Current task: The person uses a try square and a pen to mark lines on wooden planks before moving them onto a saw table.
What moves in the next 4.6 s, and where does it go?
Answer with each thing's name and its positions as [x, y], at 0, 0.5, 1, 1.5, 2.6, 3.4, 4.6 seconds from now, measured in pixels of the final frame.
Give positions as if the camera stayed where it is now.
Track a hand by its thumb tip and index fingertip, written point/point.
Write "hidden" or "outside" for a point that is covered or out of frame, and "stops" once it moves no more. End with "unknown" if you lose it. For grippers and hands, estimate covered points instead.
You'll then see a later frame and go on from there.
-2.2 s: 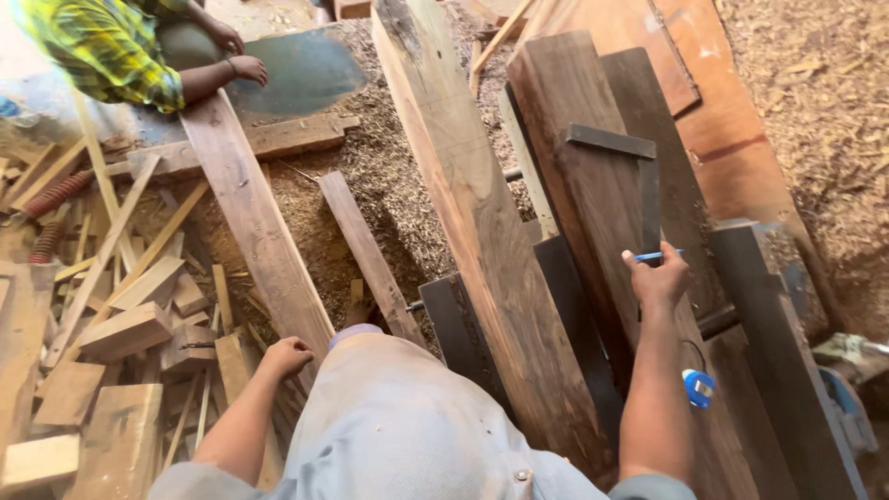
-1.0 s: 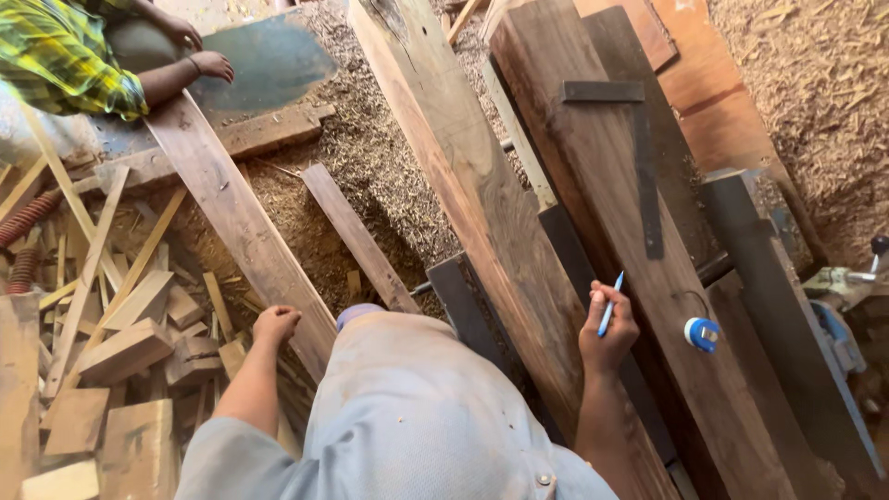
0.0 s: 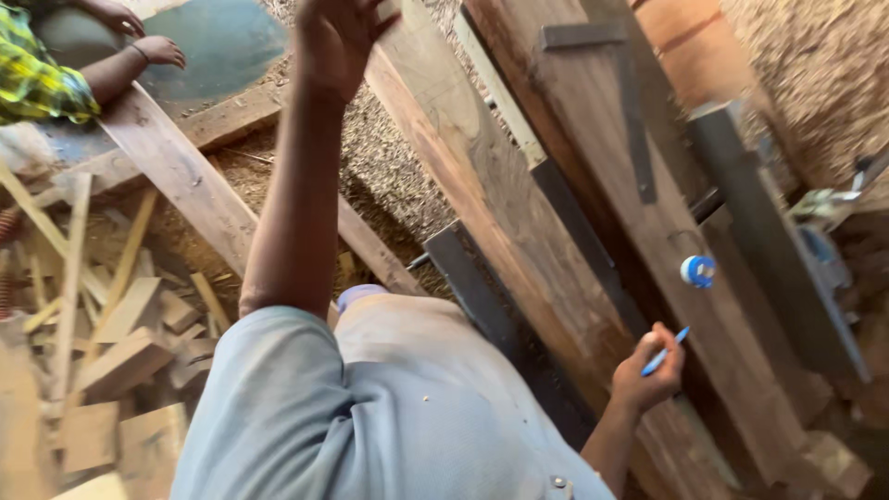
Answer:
blue pen: [664, 353] [654, 364] [649, 369] [627, 400] [810, 319] [696, 349] [602, 346]
long wooden plank with dark knot and pale edge: [521, 229] [517, 218] [519, 225] [482, 245] stops
right hand: [659, 333]/[661, 328] [648, 342]/[654, 347] [646, 344]/[646, 352] [621, 379]/[623, 384] [805, 314]/[815, 304] [679, 336]/[698, 335] [591, 338]/[600, 329]

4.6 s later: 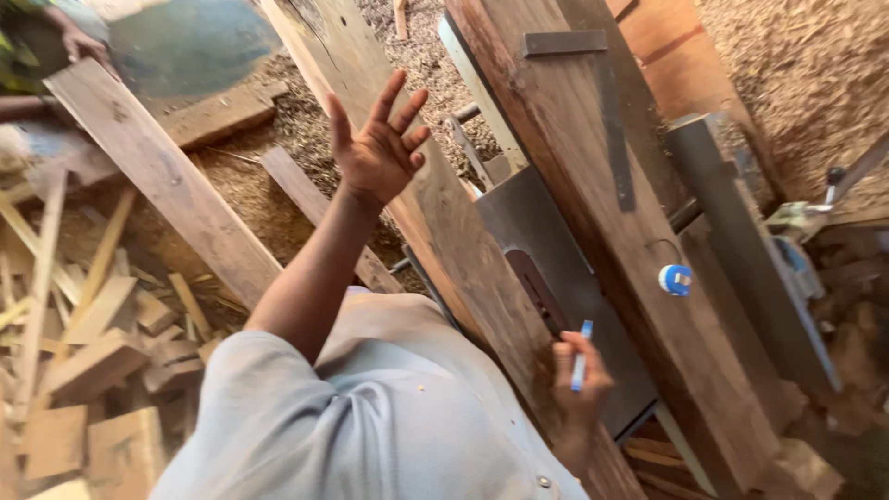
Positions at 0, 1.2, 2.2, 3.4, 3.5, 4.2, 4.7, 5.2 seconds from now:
blue pen: [581, 356] [571, 379] [577, 347] [603, 300] [604, 299] [610, 306] [581, 345] [579, 344]
long wooden plank with dark knot and pale edge: [451, 243] [451, 243] [464, 236] [505, 212] [507, 209] [510, 211] [463, 251] [458, 251]
left hand: [329, 100]/[406, 75] [375, 159]/[315, 133] [408, 169]/[352, 164] [453, 151]/[436, 146] [453, 147]/[433, 144] [458, 148]/[446, 153] [408, 201]/[383, 199] [404, 204]/[391, 218]
right hand: [569, 348]/[579, 339] [534, 366]/[565, 355] [544, 381]/[567, 335] [563, 309]/[597, 286] [559, 306]/[592, 287] [583, 287]/[606, 292] [557, 329]/[575, 332] [554, 333]/[569, 332]

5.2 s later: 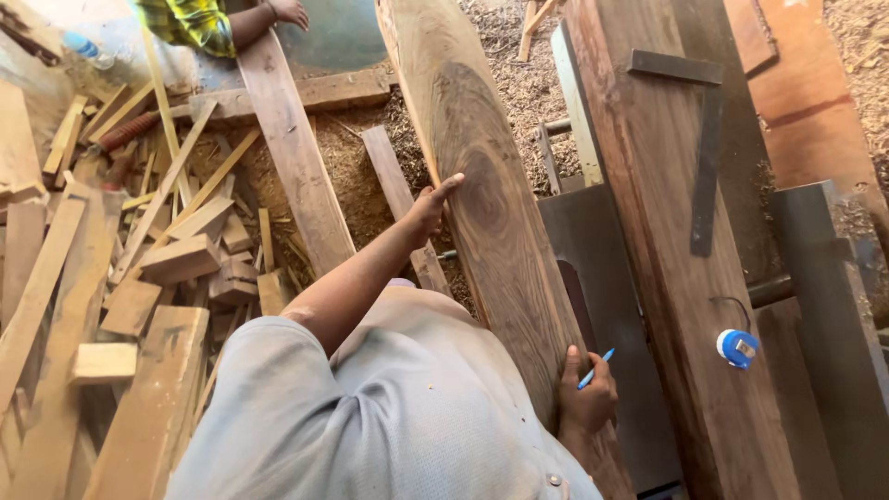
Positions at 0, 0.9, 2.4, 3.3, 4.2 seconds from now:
blue pen: [596, 369] [547, 251] [515, 209] [724, 227] [637, 221]
long wooden plank with dark knot and pale edge: [500, 243] [494, 234] [487, 229] stops
black metal try square: [708, 122] [708, 122] [708, 122] [706, 127] [614, 114]
left hand: [460, 176]/[446, 193] [401, 99]/[329, 40] [463, 131]/[460, 127] [427, 226]/[426, 218] [397, 165]/[401, 164]
right hand: [571, 349]/[589, 355] [507, 243]/[543, 231] [495, 203]/[509, 195] [685, 216]/[718, 220] [608, 231]/[632, 237]

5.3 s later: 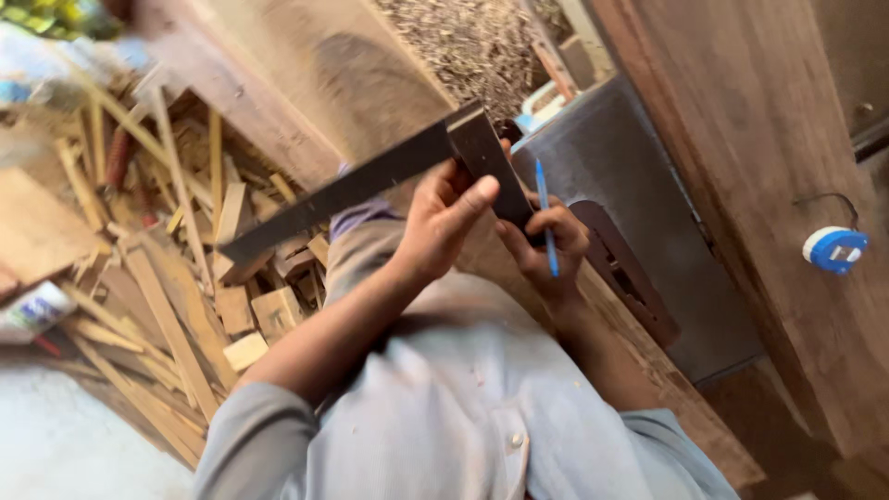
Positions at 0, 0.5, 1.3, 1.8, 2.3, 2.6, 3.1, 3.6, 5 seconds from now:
blue pen: [546, 217] [607, 206] [584, 219] [533, 153] [529, 146] [530, 148] [531, 149] [534, 150] [484, 6]
black metal try square: [410, 160] [504, 98] [427, 119] [358, 7] [349, 5] [345, 16] [337, 31] [339, 41] [321, 102]
left hand: [489, 187]/[501, 154] [567, 229]/[567, 203] [535, 193]/[550, 163] [498, 109]/[492, 93] [496, 97]/[488, 93] [495, 97]/[488, 96] [496, 98]/[488, 90] [496, 98]/[489, 88] [499, 113]/[489, 90]
right hand: [495, 220]/[530, 224] [559, 216]/[592, 218] [543, 226]/[563, 221] [492, 163]/[514, 158] [492, 153]/[513, 150] [496, 154]/[514, 154] [498, 154]/[517, 156] [498, 160]/[520, 159] [481, 5]/outside

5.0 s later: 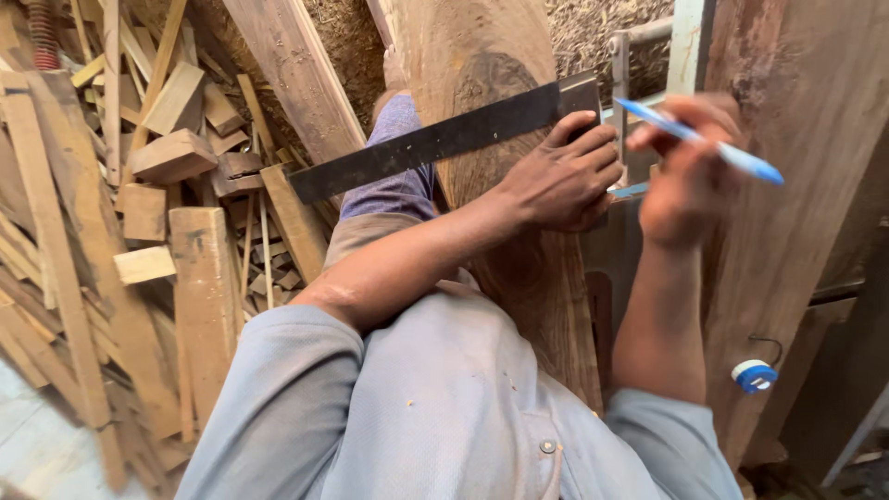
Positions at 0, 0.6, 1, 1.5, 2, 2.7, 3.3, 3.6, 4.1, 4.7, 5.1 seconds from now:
blue pen: [697, 139] [503, 82] [529, 53] [625, 41] [676, 196] [610, 235] [613, 235] [613, 222] [623, 316] [616, 290] [624, 285]
black metal try square: [479, 128] [448, 131] [464, 127] [486, 120] [477, 125] [481, 124] [481, 123] [481, 123] [514, 237] [510, 205] [501, 201]
left hand: [609, 196]/[608, 170] [613, 197]/[614, 169] [612, 191]/[608, 169] [606, 201]/[604, 176] [602, 199]/[602, 177] [611, 186]/[601, 173] [611, 191]/[606, 175] [607, 183]/[600, 165] [607, 308]/[622, 275] [621, 260]/[623, 242] [616, 249]/[621, 233]
right hand: [704, 144]/[684, 109] [487, 88]/[486, 82] [505, 54]/[503, 56] [601, 40]/[605, 39] [654, 188]/[662, 169] [575, 225]/[602, 215] [577, 225]/[604, 216] [578, 219]/[607, 208] [598, 312]/[608, 307] [577, 290]/[600, 285] [579, 289]/[608, 282]

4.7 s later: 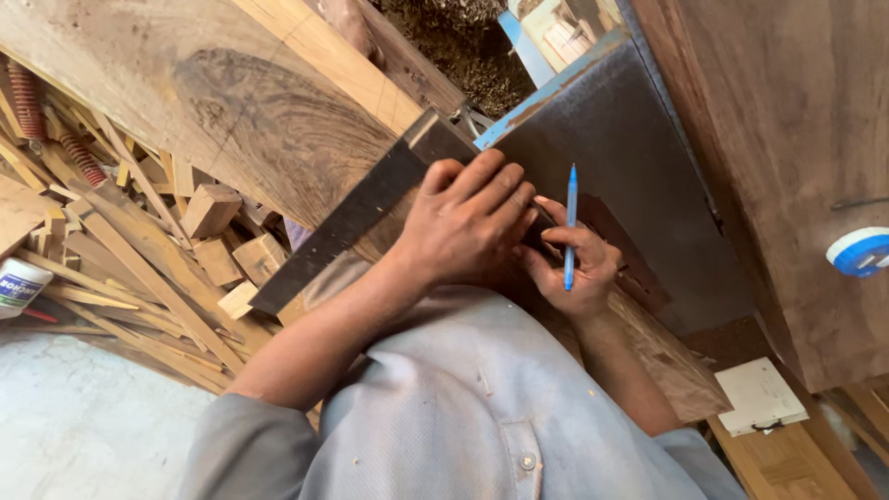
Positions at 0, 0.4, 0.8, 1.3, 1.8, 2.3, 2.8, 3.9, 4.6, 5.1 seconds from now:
blue pen: [571, 228] [573, 222] [571, 218] [566, 214] [568, 214] [571, 218] [560, 199] hidden hidden hidden
black metal try square: [375, 194] [366, 193] [371, 188] [368, 186] [367, 190] [362, 193] [345, 174] [346, 171] [350, 172] [359, 170]
left hand: [533, 207]/[526, 183] [511, 201]/[512, 178] [507, 193]/[508, 173] [508, 184]/[506, 168] [507, 185]/[506, 166] [511, 198]/[505, 172] [512, 201]/[495, 190] [519, 190]/[499, 182] [520, 194]/[501, 184] [527, 189]/[508, 173]
right hand: [522, 244]/[545, 231] [520, 245]/[549, 226] [515, 251]/[548, 226] [512, 248]/[546, 223] [514, 244]/[547, 223] [529, 227]/[546, 214] [513, 217]/[536, 197] outside outside outside

